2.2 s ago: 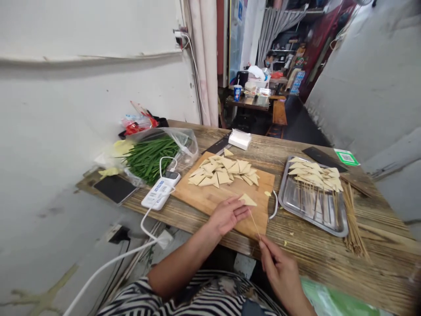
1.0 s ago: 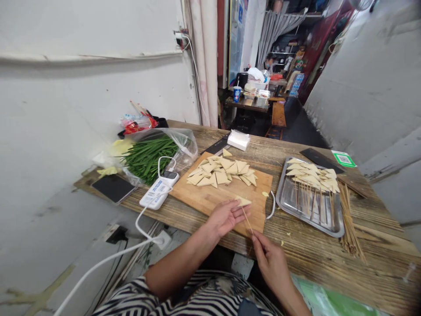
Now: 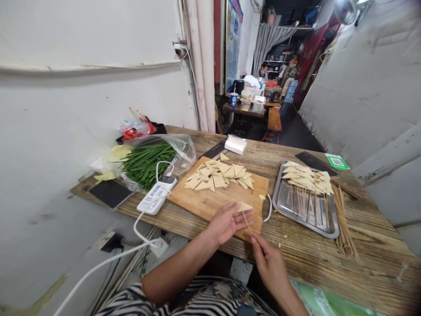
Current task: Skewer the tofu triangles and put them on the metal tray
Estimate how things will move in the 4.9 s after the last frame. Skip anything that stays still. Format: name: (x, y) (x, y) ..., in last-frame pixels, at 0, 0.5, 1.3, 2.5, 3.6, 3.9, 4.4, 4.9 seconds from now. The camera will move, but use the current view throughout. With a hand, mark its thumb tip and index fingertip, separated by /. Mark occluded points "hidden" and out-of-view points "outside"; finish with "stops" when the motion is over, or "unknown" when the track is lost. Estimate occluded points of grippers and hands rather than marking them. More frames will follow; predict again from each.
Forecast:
wooden skewer: (249, 228) (250, 229) (253, 229) (252, 228) (260, 232) (260, 232) (258, 234) (259, 238)
tofu triangle: (245, 207) (247, 209) (252, 214) (252, 213) (258, 224) (258, 224) (257, 226) (257, 230)
tofu triangle: (220, 183) (220, 183) (220, 183) (220, 183) (220, 183) (221, 182) (229, 187) (238, 200)
left hand: (241, 203)/(242, 206) (244, 208)/(244, 210) (249, 211)/(251, 213) (248, 207)/(252, 209) (219, 187)/(220, 177) (219, 186)/(218, 176) (231, 191)/(232, 187) (243, 205)/(240, 197)
right hand: (253, 240)/(245, 233) (254, 243)/(246, 235) (256, 242)/(249, 235) (257, 249)/(250, 244) (261, 240)/(254, 238) (261, 241)/(253, 238) (260, 242)/(253, 240) (261, 248)/(254, 244)

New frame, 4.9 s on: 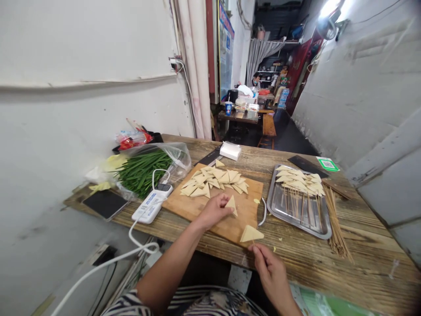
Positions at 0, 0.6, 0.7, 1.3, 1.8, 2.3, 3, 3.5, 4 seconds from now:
tofu triangle: (232, 205) (235, 201) (235, 200) (238, 204) (237, 206) (237, 206) (240, 208) (242, 211) (245, 213)
left hand: (236, 210)/(234, 202) (233, 201)/(233, 199) (233, 201)/(233, 200) (235, 204)/(238, 197) (234, 203)/(235, 203) (234, 203)/(235, 203) (237, 206)/(237, 205) (241, 209)/(241, 208) (243, 212)/(244, 211)

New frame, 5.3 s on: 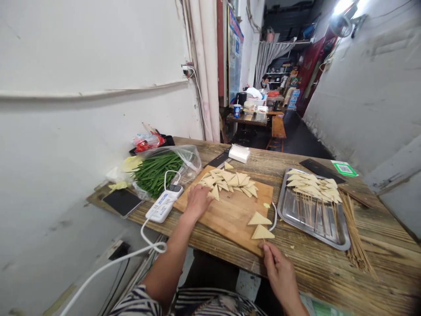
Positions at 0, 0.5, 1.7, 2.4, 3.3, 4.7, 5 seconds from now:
wooden skewer: (264, 240) (263, 241) (262, 244) (260, 249) (269, 240) stops
tofu triangle: (262, 233) (261, 233) (262, 236) (258, 241) (269, 233) stops
left hand: (212, 197)/(211, 190) (231, 203)/(232, 193) (261, 228)/(261, 230) (254, 217)/(257, 220) (249, 224)/(253, 213) (243, 219)/(234, 224) (234, 211)/(239, 209)
right hand: (266, 248)/(259, 246) (265, 248)/(258, 245) (263, 253)/(254, 249) (262, 258)/(253, 254) (272, 248)/(265, 244) stops

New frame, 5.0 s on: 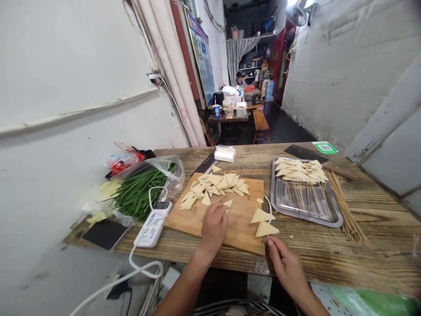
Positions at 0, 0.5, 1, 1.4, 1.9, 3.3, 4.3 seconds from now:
wooden skewer: (268, 235) (268, 237) (268, 238) (268, 237) (258, 241) (252, 240) (252, 239)
tofu triangle: (266, 229) (266, 231) (267, 231) (266, 231) (257, 238) (251, 236) (250, 234)
tofu triangle: (261, 216) (262, 218) (262, 217) (262, 216) (250, 226) (244, 224) (245, 221)
tofu triangle: (228, 204) (233, 211) (229, 213) (229, 214) (234, 205) (235, 206) (240, 209)
left hand: (227, 216)/(232, 212) (230, 211)/(230, 204) (225, 210)/(233, 203) (233, 221)/(228, 216) (234, 204)/(232, 205) (232, 203)/(231, 206) (238, 207)/(237, 209)
right hand: (271, 244)/(264, 241) (272, 245)/(264, 241) (273, 246)/(265, 242) (272, 246)/(265, 242) (265, 252)/(256, 249) (256, 247)/(248, 245) (255, 246)/(248, 244)

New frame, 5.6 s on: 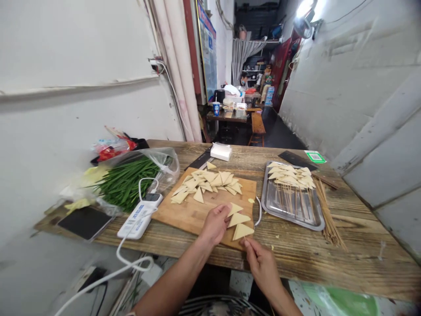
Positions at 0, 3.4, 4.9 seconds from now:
tofu triangle: (199, 196) (222, 201) (226, 205)
left hand: (233, 205)/(235, 207) (222, 204)/(219, 197) (224, 203)/(224, 204)
right hand: (246, 243)/(239, 244) (288, 206)/(284, 201) (244, 249)/(237, 237)

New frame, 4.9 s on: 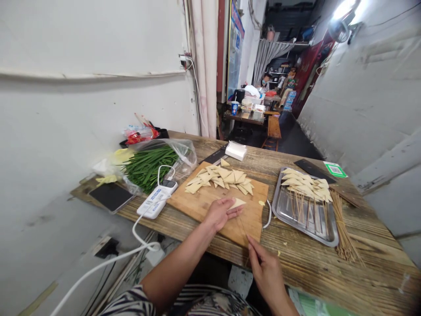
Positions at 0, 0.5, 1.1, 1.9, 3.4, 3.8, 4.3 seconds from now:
tofu triangle: (237, 203) (239, 204) (239, 204) (240, 205) (238, 205) (242, 211) (240, 212)
left hand: (236, 200)/(235, 201) (237, 201)/(237, 202) (238, 202)/(237, 203) (239, 203)/(238, 205) (235, 201)/(238, 204) (238, 205)/(242, 210) (195, 191)/(190, 185)
right hand: (251, 248)/(245, 236) (249, 245)/(244, 235) (246, 242)/(241, 231) (245, 238)/(241, 232) (244, 232)/(240, 230) (245, 231)/(241, 225) (245, 232)/(241, 227)

